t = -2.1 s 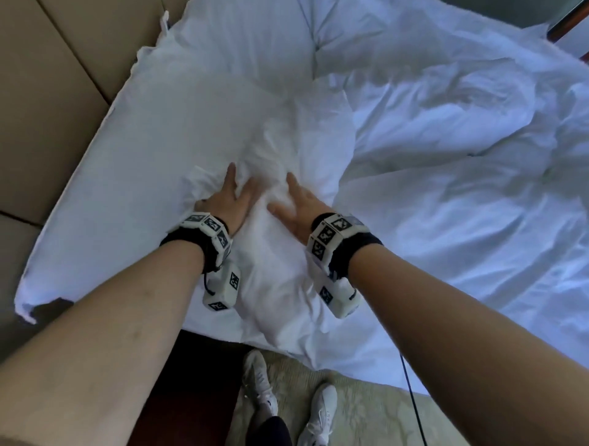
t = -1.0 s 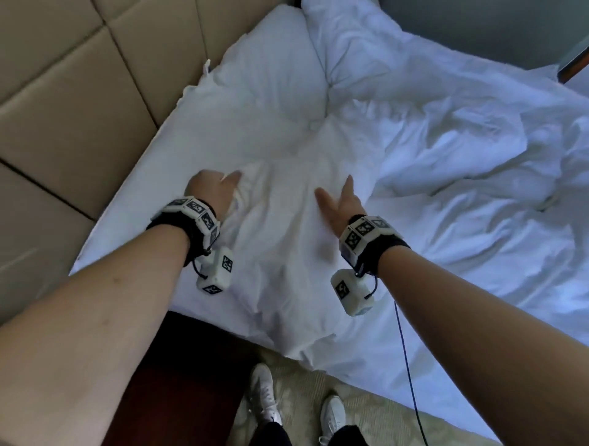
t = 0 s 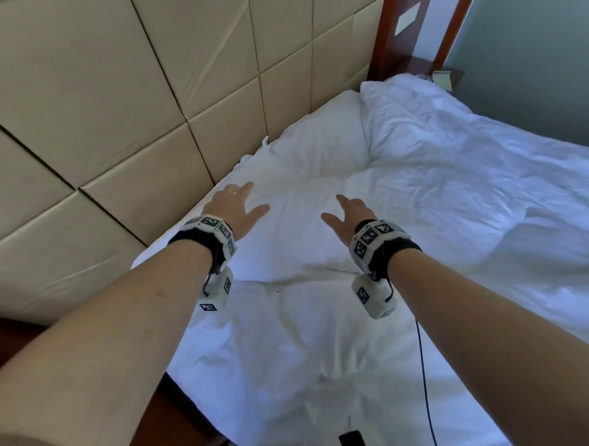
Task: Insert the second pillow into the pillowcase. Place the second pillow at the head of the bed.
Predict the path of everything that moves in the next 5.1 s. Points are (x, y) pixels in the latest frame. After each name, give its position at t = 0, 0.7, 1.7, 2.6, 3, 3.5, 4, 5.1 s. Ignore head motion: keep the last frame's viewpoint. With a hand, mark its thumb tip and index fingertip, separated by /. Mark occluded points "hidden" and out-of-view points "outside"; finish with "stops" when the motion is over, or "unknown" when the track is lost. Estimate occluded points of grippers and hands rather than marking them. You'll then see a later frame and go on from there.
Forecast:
white pillow: (262, 230) (262, 230) (232, 212) (238, 145) stops
left hand: (266, 204)/(247, 183) (253, 193)/(243, 190) (156, 157)/(146, 156) outside outside unknown
right hand: (323, 213)/(339, 196) (283, 177)/(300, 163) (191, 113)/(204, 103) outside unknown

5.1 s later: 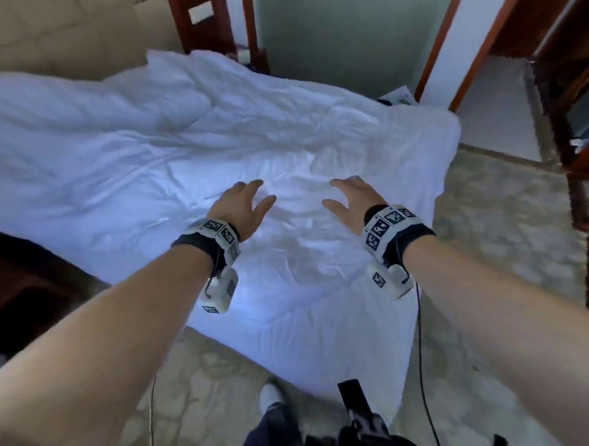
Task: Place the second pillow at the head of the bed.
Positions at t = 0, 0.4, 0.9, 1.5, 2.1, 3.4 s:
white duvet: (267, 161) (267, 161) (257, 247) (261, 260) (310, 279) (405, 310)
left hand: (271, 196)/(259, 179) (246, 288)/(234, 270) (265, 297)/(252, 278) (267, 293)/(254, 280) (341, 341)/(318, 326) (442, 424)/(424, 427)
right hand: (325, 199)/(332, 180) (271, 290)/(271, 267) (269, 301)/(274, 276) (269, 292)/(271, 277) (344, 344)/(346, 333) (467, 412)/(493, 417)

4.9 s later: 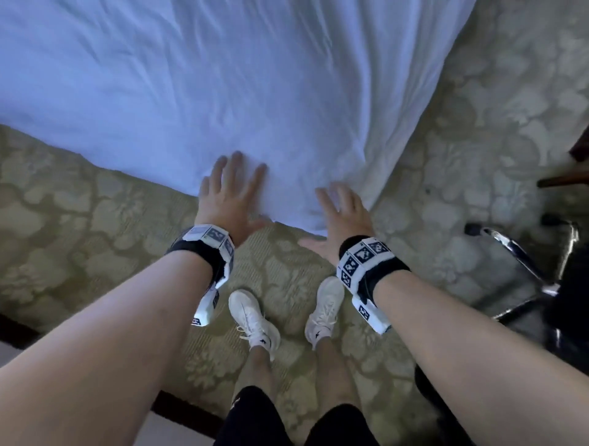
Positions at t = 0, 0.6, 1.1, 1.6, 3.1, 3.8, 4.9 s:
white duvet: (258, 64) outside outside outside outside outside hidden
left hand: (267, 222)/(259, 167) (203, 53)/(180, 35) unknown
right hand: (301, 241)/(318, 192) (361, 40)/(369, 54) unknown

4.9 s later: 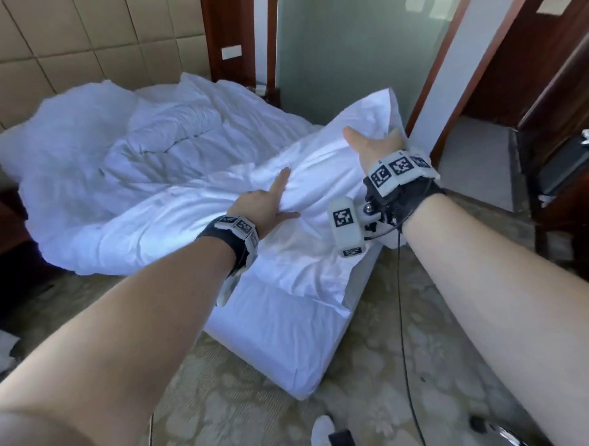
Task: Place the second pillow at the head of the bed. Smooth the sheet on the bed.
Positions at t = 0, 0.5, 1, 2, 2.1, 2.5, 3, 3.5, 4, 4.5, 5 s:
white duvet: (248, 170) (252, 209) (266, 234) (281, 135) stops
left hand: (297, 213)/(282, 167) (302, 318)/(296, 284) (317, 328)/(310, 297) (505, 154)/(487, 139) (509, 147)/(492, 133) (543, 103)/(528, 97) (531, 83)/(520, 79) (494, 65)/(485, 62) (461, 56)/(452, 54) (419, 88)/(408, 89) (413, 133)/(405, 137)
right hand: (347, 125)/(388, 132) (354, 264)/(387, 256) (360, 324)/(372, 320) (534, 166)/(530, 169) (537, 158)/(534, 160) (569, 111)/(568, 116) (554, 92)/(553, 94) (510, 70)/(508, 72) (474, 58)/(471, 59) (422, 83)/(413, 84) (412, 127)/(403, 130)

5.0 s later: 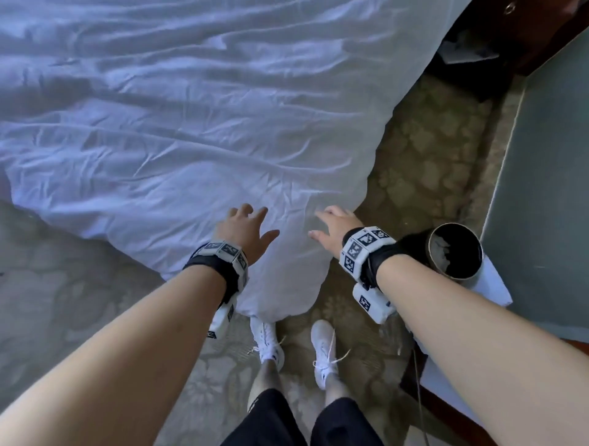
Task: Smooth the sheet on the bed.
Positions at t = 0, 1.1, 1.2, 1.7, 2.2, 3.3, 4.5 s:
white duvet: (193, 92) (249, 208) (249, 206) (247, 217) (222, 281) (153, 9) (153, 9)
left hand: (277, 228)/(264, 206) (271, 252)/(250, 229) (271, 252)/(249, 232) (272, 307)/(248, 291) (263, 388)/(234, 355) outside outside
right hand: (310, 229)/(314, 211) (264, 241)/(268, 214) (268, 241)/(265, 217) (265, 291)/(271, 265) (250, 375)/(259, 332) outside outside

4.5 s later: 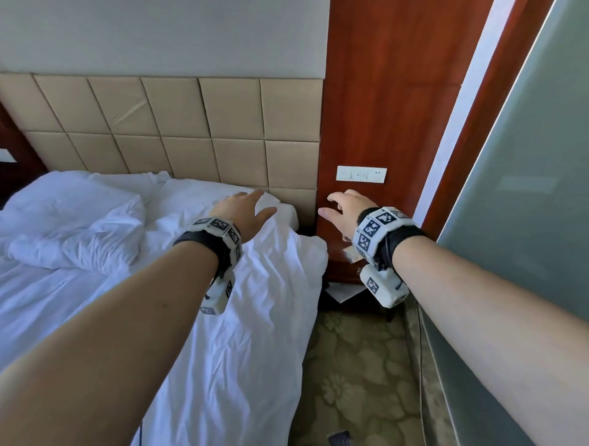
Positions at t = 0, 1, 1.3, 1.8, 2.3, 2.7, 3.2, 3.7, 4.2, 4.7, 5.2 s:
white duvet: (92, 290) (92, 290) (92, 290) (247, 242) (239, 210) outside stops
left hand: (273, 206)/(261, 189) (277, 156)/(270, 154) (269, 184)/(263, 183) (257, 212)/(250, 211) (246, 174)/(234, 182) (262, 194)/(255, 195) (244, 190)/(237, 187) (209, 153)/(200, 155) (142, 159)/(116, 162) unknown
right hand: (320, 208)/(329, 199) (298, 154)/(303, 155) (286, 187)/(291, 190) (266, 218)/(273, 221) (255, 182)/(258, 192) (278, 198)/(284, 202) (261, 192)/(266, 195) (224, 154)/(230, 158) (156, 149)/(147, 152) outside unknown

